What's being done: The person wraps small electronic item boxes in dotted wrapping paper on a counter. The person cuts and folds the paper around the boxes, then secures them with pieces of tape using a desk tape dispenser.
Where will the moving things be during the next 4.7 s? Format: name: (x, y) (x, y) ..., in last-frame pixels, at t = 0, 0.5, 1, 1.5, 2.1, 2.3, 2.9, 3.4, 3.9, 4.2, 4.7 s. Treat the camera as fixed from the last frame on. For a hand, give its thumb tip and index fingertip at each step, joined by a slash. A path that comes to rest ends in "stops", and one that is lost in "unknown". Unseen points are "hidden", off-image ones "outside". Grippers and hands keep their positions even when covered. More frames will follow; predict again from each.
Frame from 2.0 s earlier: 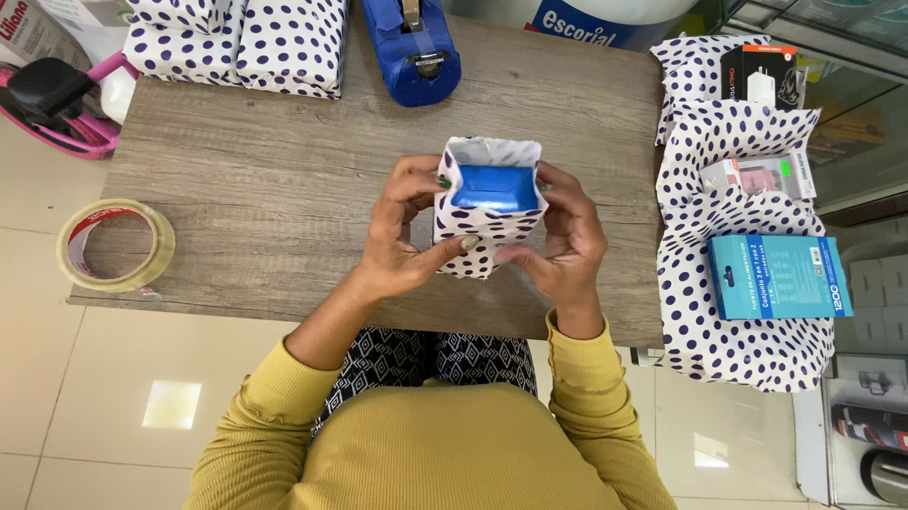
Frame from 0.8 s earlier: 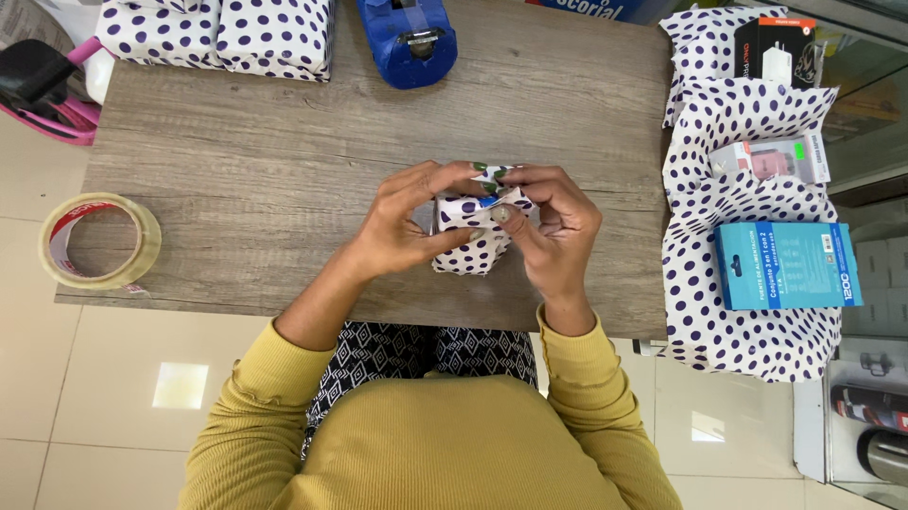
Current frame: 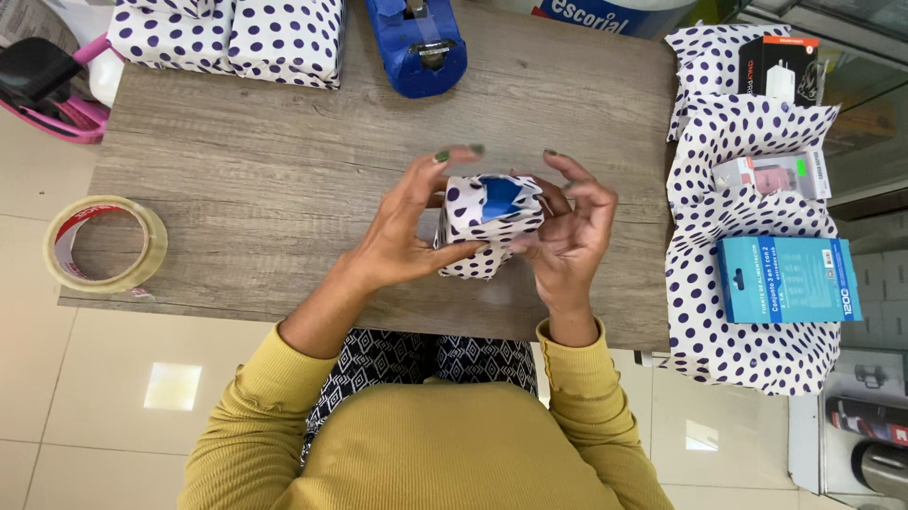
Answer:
small box wrapped in polka-dot paper: (488, 222) (490, 221) (489, 219) (468, 193) (480, 193) (490, 182) (510, 189) (517, 207) (516, 210) (515, 209) (508, 214)
left hand: (480, 247)/(463, 156) (487, 241)/(485, 222) (496, 207)/(487, 203) (427, 128)/(440, 144) (468, 170)/(459, 137) (484, 198)/(475, 145) (500, 223)/(504, 199) (503, 241)/(525, 231) (500, 240)/(518, 222) (501, 239)/(519, 221) (499, 235)/(509, 210)
right hand: (511, 236)/(569, 190) (519, 234)/(520, 210) (517, 204)/(520, 216) (484, 262)/(499, 200) (502, 285)/(520, 203) (577, 256)/(591, 140) (520, 191)/(552, 161) (524, 198)/(543, 161) (523, 181)/(541, 166) (531, 163)/(538, 160) (511, 239)/(529, 162)

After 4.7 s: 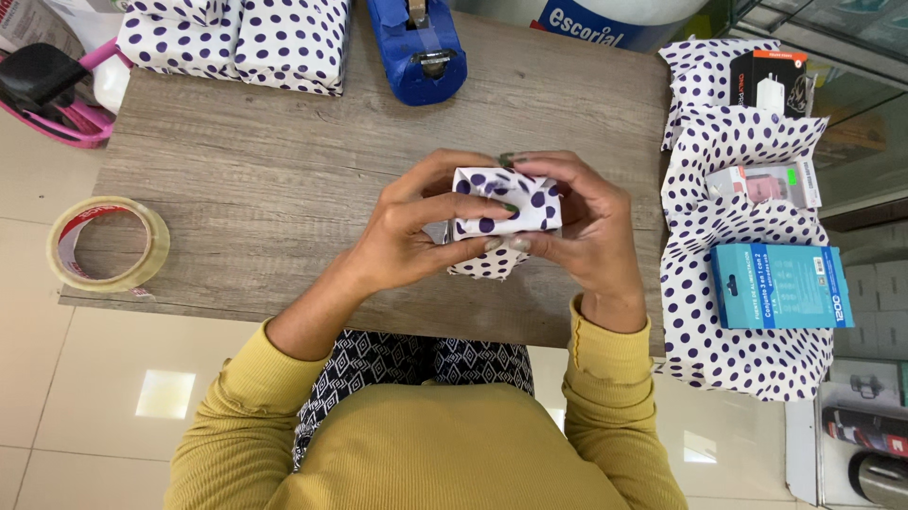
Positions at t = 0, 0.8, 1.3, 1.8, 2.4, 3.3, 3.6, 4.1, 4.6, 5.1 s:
small box wrapped in polka-dot paper: (502, 215) (502, 218) (470, 204) (426, 166) (423, 172) (417, 186) (429, 215) (429, 219) (430, 241) (429, 242)
piece of clear tape: hidden hidden hidden hidden (437, 80) (438, 78) (441, 100) (437, 87) (466, 111) (467, 117)
left hand: (493, 235)/(503, 211) (494, 244)/(493, 208) (458, 192)/(466, 153) (408, 124)/(414, 107) (412, 130)/(421, 117) (413, 144)/(420, 124) (426, 174)/(440, 150) (425, 175)/(442, 150) (433, 205)/(454, 184) (437, 213)/(459, 191)
right hand: (505, 240)/(523, 166) (506, 244)/(525, 207) (486, 176)/(493, 149) (438, 25)/(437, 50) (443, 78)/(445, 83) (443, 77)/(447, 89) (443, 92)/(449, 108) (442, 83)/(443, 98) (460, 114)/(457, 93) (461, 121)/(460, 116)

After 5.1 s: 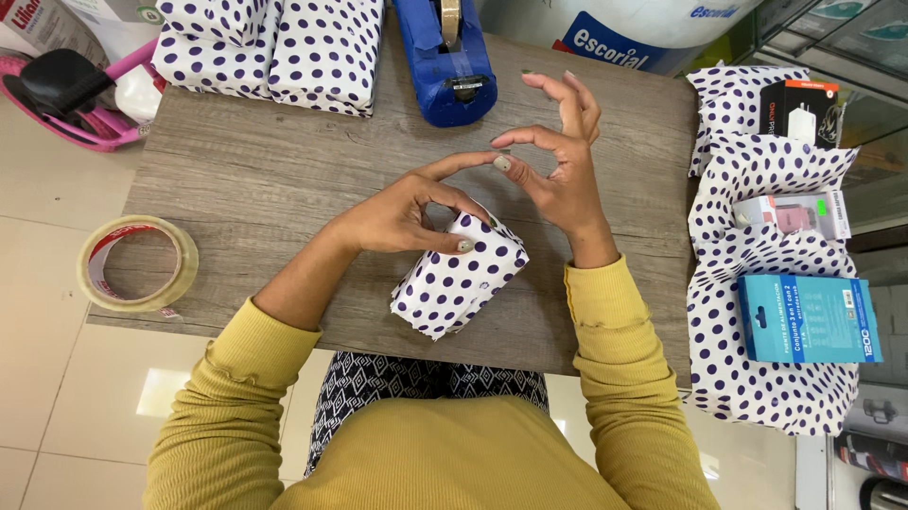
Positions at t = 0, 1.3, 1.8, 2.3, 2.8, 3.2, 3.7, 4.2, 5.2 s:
small box wrapped in polka-dot paper: (460, 275) (511, 196) (511, 201) (516, 209) (512, 209) (494, 195) (488, 190) (494, 196) (520, 231)
piece of clear tape: (502, 152) (527, 205) hidden hidden hidden hidden hidden hidden hidden
left hand: (468, 246)/(491, 224) (507, 242)/(511, 223) (514, 246)/(496, 233) (502, 256)/(509, 237) (498, 249)/(504, 234) (469, 197)/(450, 161) (439, 157)/(452, 150) (464, 164)/(466, 160) (503, 253)/(498, 185)
right hand: (497, 157)/(493, 149) (534, 204)/(522, 210) (530, 198)/(527, 192) (536, 203)/(605, 179) (529, 210)/(592, 180) (589, 207)/(606, 148) (524, 235)/(527, 158) (503, 208)/(523, 174) (515, 258)/(532, 199)

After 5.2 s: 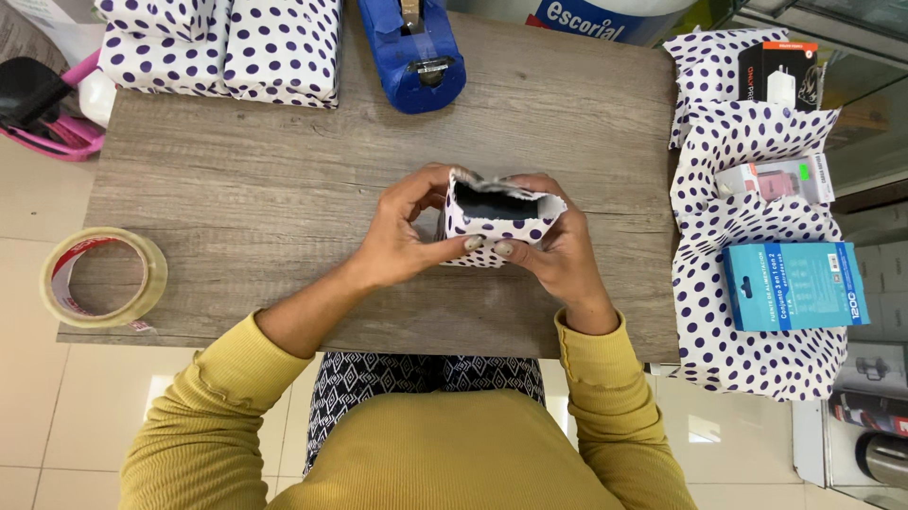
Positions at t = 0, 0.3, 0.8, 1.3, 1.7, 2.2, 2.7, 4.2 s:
small box wrapped in polka-dot paper: (497, 218) (488, 231) (493, 228) (495, 213) (495, 217) (491, 218) (490, 230) (487, 234)
left hand: (481, 242)/(471, 172) (472, 248)/(471, 203) (485, 257)/(480, 224) (484, 237)/(440, 181) (488, 248)/(481, 225) (492, 253)/(486, 234) (493, 255)/(483, 232) (483, 214)/(495, 179)
right hand: (494, 247)/(508, 185) (487, 249)/(499, 206) (492, 248)/(552, 209) (516, 237)/(558, 226) (517, 249)/(521, 220) (514, 251)/(514, 234) (510, 245)/(515, 241) (516, 224)/(526, 227)

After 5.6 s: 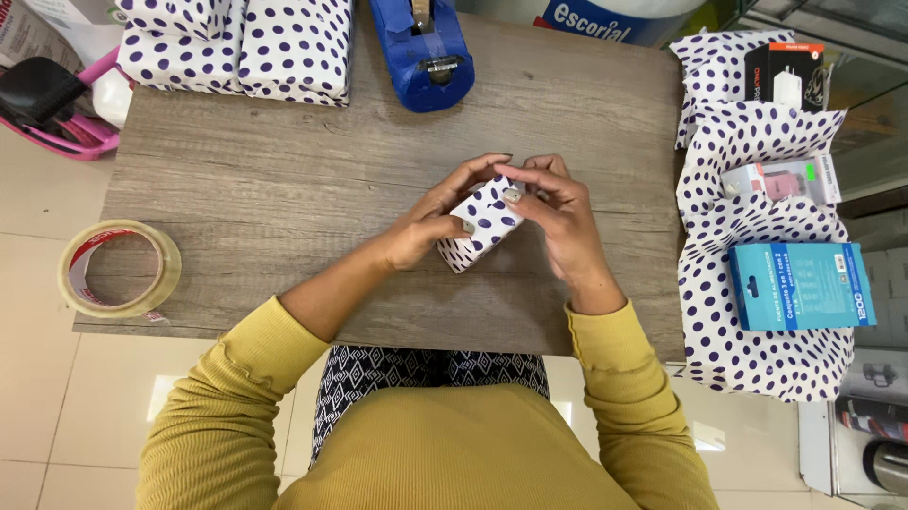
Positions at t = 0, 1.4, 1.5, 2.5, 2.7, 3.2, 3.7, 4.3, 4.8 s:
small box wrapped in polka-dot paper: (480, 222) (474, 208) (472, 209) (470, 203) (472, 203) (474, 206) stops
piece of clear tape: hidden (454, 79) (451, 84) (464, 85) (474, 108) (451, 122) (454, 128) (476, 147) (479, 141)
left hand: (463, 240)/(504, 158) (475, 235)/(440, 130) (476, 234)/(442, 130) (471, 230)/(457, 129) (473, 231)/(451, 135) (474, 234)/(439, 132) (473, 236)/(439, 136) (475, 242)/(453, 140) (476, 229)/(462, 146)
right hand: (506, 199)/(503, 166) (462, 75)/(467, 85) (460, 82)/(465, 92) (466, 87)/(468, 102) (470, 106)/(471, 124) (453, 112)/(460, 124) (492, 114)/(496, 105) (476, 148)/(471, 118) (482, 135)/(484, 141)

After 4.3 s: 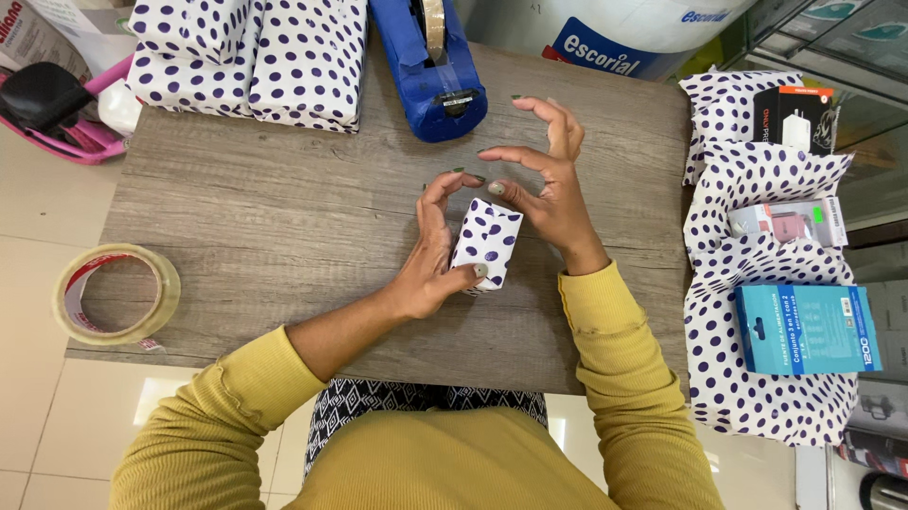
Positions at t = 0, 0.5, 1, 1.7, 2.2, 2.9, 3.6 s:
small box wrapped in polka-dot paper: (485, 245) (486, 246) (486, 243) (480, 244) (489, 244) (477, 231) (467, 169)
piece of clear tape: (485, 184) (488, 178) (518, 246) (484, 224) hidden hidden hidden
left hand: (480, 279)/(462, 175) (483, 268)/(470, 182) (481, 270)/(467, 185) (486, 269)/(481, 205) (491, 268)/(488, 255) (462, 236)/(471, 201) (308, 118)/(311, 102)
right hand: (485, 187)/(481, 155) (492, 173)/(493, 178) (527, 232)/(536, 231) (487, 224)/(497, 222) (487, 221)/(495, 166) (487, 255)/(472, 190) (496, 175)/(504, 136)

